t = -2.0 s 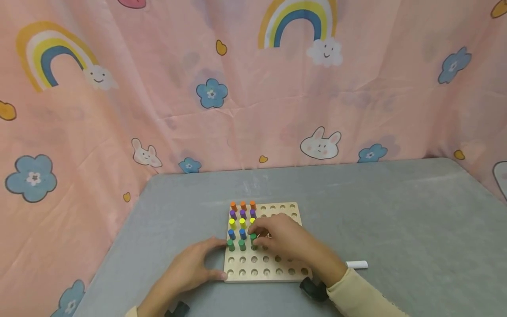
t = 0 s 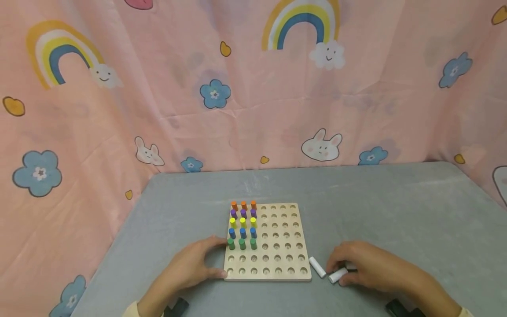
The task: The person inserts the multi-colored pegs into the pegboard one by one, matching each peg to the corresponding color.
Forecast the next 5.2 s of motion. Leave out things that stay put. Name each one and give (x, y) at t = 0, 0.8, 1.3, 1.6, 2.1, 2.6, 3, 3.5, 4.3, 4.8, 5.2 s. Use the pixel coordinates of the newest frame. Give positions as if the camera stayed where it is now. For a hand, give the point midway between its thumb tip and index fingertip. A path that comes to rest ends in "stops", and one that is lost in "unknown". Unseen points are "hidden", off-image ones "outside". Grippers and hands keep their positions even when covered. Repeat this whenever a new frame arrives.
white peg: (337, 276) (326, 250) (301, 238) (284, 237) (264, 240) (247, 246) (232, 251) (228, 255) stops
right hand: (337, 278) (326, 247) (305, 238) (288, 238) (270, 241) (252, 247) (238, 250) (235, 253) (281, 258) (326, 260) (347, 269)

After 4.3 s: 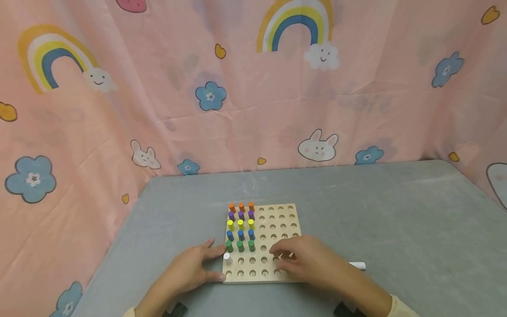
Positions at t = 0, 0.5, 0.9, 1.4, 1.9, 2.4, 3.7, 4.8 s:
white peg: (357, 265) (353, 265) (350, 265) (346, 259) (341, 250) (334, 245) (289, 244) (252, 249)
right hand: (279, 259) (325, 260) (345, 269) (344, 263) (342, 254) (335, 247) (293, 248) (257, 250)

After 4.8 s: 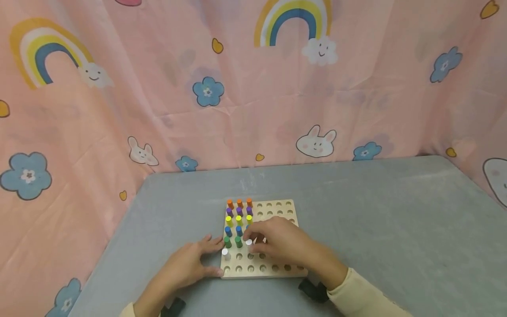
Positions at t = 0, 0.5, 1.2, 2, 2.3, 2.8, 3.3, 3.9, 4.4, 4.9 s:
white peg: (250, 245) (238, 248) (237, 254) stops
white peg: (312, 262) (312, 262) (312, 262) (312, 262) (312, 262) (311, 261) (314, 259) (313, 252) (311, 247) (297, 236)
right hand: (254, 246) (244, 249) (242, 253) (297, 252) (307, 258) (311, 259) (314, 258) (314, 253) (314, 247) (301, 237)

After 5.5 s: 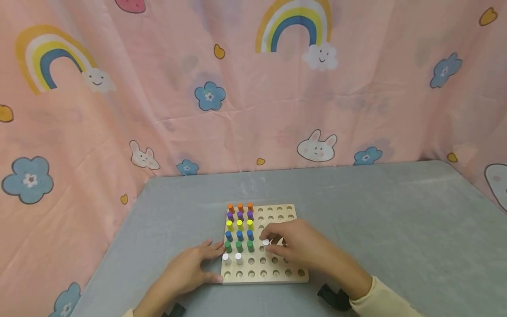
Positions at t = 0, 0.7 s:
white peg: (266, 245) (249, 255)
right hand: (270, 245) (254, 256)

